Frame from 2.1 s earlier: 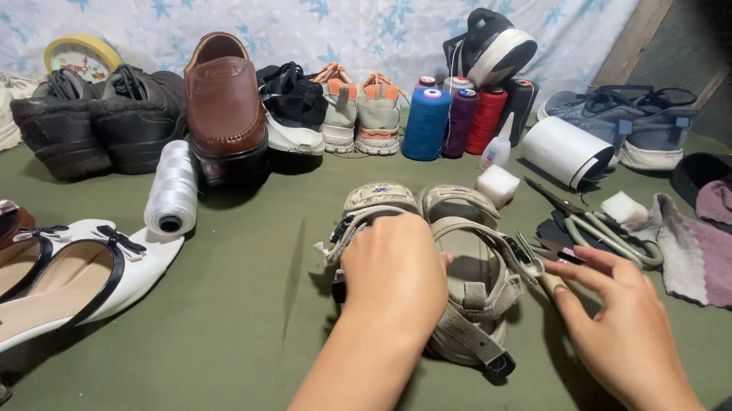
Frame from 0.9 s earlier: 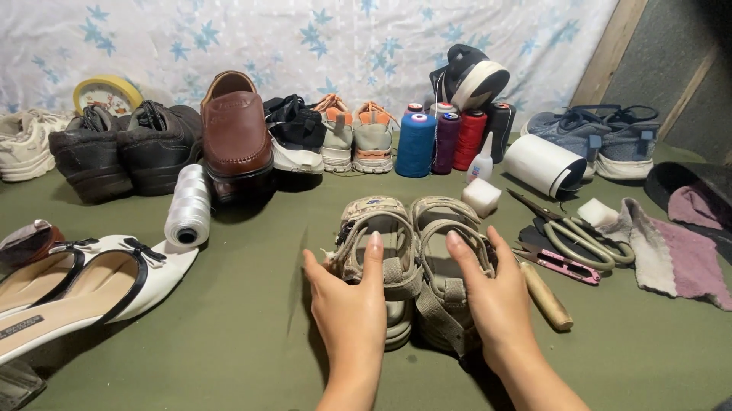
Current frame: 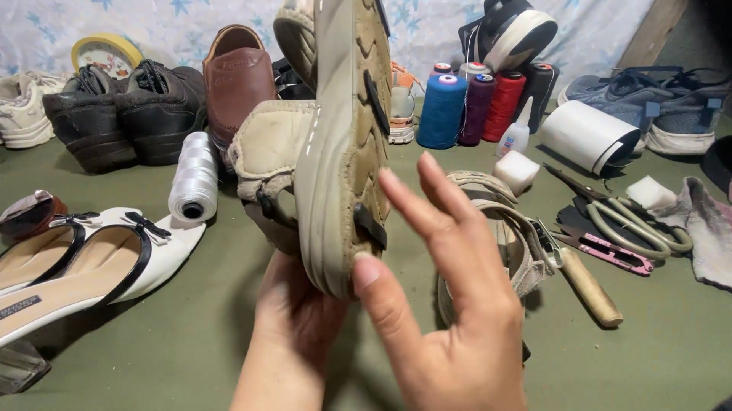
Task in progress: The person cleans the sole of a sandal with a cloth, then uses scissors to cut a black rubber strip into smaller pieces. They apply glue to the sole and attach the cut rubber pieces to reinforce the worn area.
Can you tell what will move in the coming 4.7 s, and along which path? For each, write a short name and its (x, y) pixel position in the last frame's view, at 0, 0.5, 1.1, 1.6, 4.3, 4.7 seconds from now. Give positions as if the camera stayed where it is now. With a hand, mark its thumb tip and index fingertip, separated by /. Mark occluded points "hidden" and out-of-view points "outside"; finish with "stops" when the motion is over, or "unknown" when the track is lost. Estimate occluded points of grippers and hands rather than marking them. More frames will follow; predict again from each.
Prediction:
beige sandal with black strips on its sole: (320, 143) (307, 160) (339, 171) (341, 182) hidden hidden
beige sandal with plain worn sole: (498, 240) (498, 240) (498, 240) (498, 240) (506, 258) (479, 250)
left hand: (322, 198)/(344, 166) (303, 218)/(317, 198) (338, 227)/(358, 201) (334, 240)/(364, 216) (464, 267)/(472, 283) (479, 256)/(476, 283)
right hand: (368, 262)/(390, 177) (389, 268)/(389, 242) (433, 229)/(442, 175) (414, 171)/(377, 207) outside/(701, 272) (523, 230)/(536, 209)

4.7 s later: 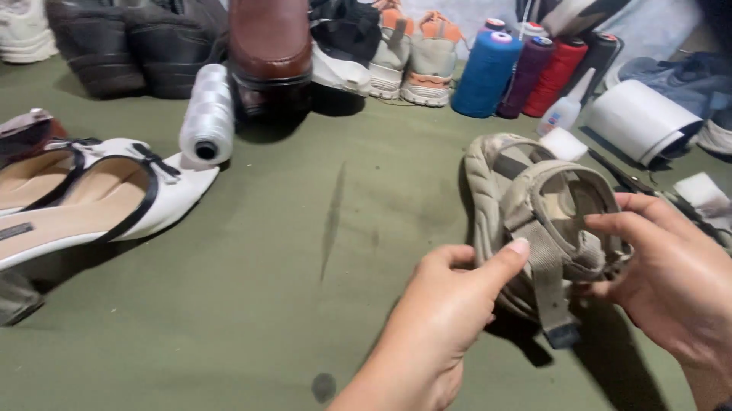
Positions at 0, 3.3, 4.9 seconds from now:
beige sandal with plain worn sole: (538, 228) outside (449, 202)
left hand: (523, 236)/(513, 265) outside (395, 234)/(378, 104)
right hand: (570, 213)/(586, 191) outside unknown

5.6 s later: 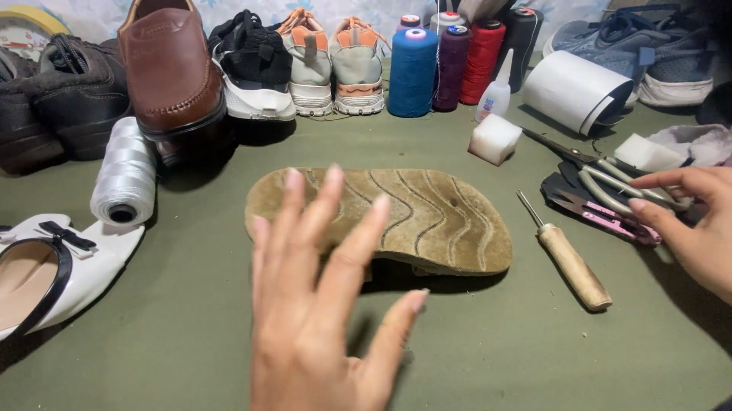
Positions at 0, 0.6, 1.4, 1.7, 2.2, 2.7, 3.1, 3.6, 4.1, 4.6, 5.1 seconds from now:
pink thread snips: (609, 218) (661, 290) stops
large gray-handled scissors: (606, 177) (606, 177) (606, 177) (606, 177) (606, 177) (606, 177) (606, 177) (606, 177) (617, 174) (620, 171) (617, 208)
black rubber strip: (563, 192) (563, 192) (560, 193) (598, 164) (306, 218) (332, 229) (375, 256) (383, 241) (366, 237) (322, 198) (317, 206)
left hand: (418, 289)/(381, 204) (614, 359)/(609, 345) (583, 376)/(570, 342) (529, 303)/(523, 250) (327, 249)/(319, 208) (360, 250)/(337, 226) (388, 259)/(366, 235) (393, 248)/(372, 223) (384, 246)/(363, 219) (343, 205)/(331, 189) (340, 209)/(326, 194)
right hand: (634, 204)/(637, 188) (674, 234)/(679, 229) (597, 205)/(594, 190) (634, 125)/(609, 143) (355, 186)/(341, 192) (369, 236)/(370, 242) (425, 252)/(424, 246) (567, 236)/(558, 222) (644, 201)/(632, 188) (628, 188)/(638, 171) (603, 212)/(619, 167)

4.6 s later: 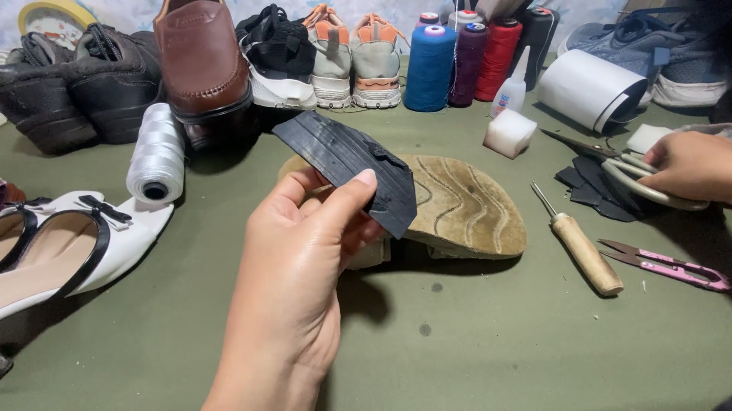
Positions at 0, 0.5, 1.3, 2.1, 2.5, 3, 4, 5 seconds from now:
large gray-handled scissors: (629, 169) (625, 198) hidden (620, 233) stops
black rubber strip: (349, 169) (343, 178) (443, 253) (446, 259) (413, 265) (414, 251) (420, 216) (438, 183)
left hand: (368, 177)/(356, 163) (364, 181)/(350, 169) (491, 325)/(464, 203) (439, 239)/(447, 192) (417, 218)/(423, 240) (385, 199)/(387, 228) (409, 208)/(404, 231) (363, 157)/(363, 181)
right hand: (636, 186)/(647, 170) (611, 203)/(628, 160) (474, 209)/(470, 217) (447, 220)/(454, 221) (417, 271)/(430, 273) (382, 291)/(397, 294) (429, 233)/(445, 246) unknown

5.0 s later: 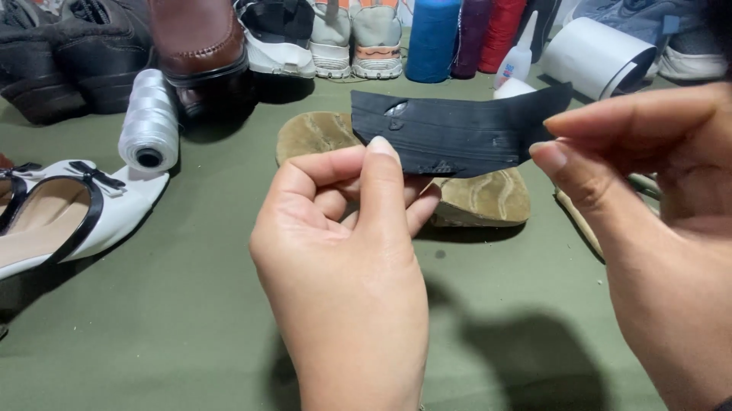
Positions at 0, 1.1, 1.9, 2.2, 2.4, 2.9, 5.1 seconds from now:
black rubber strip: (457, 134) (462, 170) (461, 122) (482, 135) (475, 143) (491, 144) (353, 92)
left hand: (381, 100)/(381, 128) (369, 77)/(373, 112) (423, 78)/(429, 110) (475, 165)/(477, 190) (466, 159)/(469, 183) (494, 178)/(489, 193) (343, 107)/(352, 129)

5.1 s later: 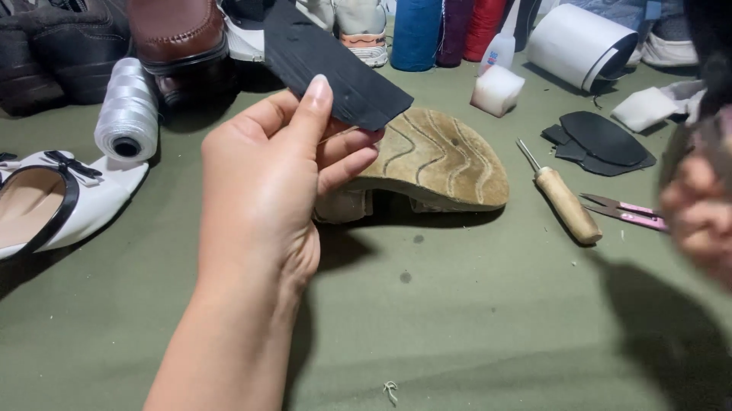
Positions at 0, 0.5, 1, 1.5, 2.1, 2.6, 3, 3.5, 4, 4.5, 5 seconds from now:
large gray-handled scissors: hidden (469, 296) (459, 278) (468, 278) (482, 281) (485, 276) (465, 277) (484, 270) (483, 260) (481, 264) (488, 264)
black rubber strip: (334, 71) (333, 90) (355, 92) (378, 101) (403, 102) (409, 95) (409, 109) (428, 121) (429, 119) (423, 126) (437, 152)
left hand: (324, 86)/(334, 108) (332, 97)/(322, 121) (348, 99)/(337, 109) (366, 91)/(351, 103) (394, 97)/(392, 98) (401, 86)/(385, 85) (372, 54)/(360, 131) (384, 68)/(371, 142) (403, 88)/(376, 166) (394, 91)/(367, 173) (393, 89)/(374, 165)

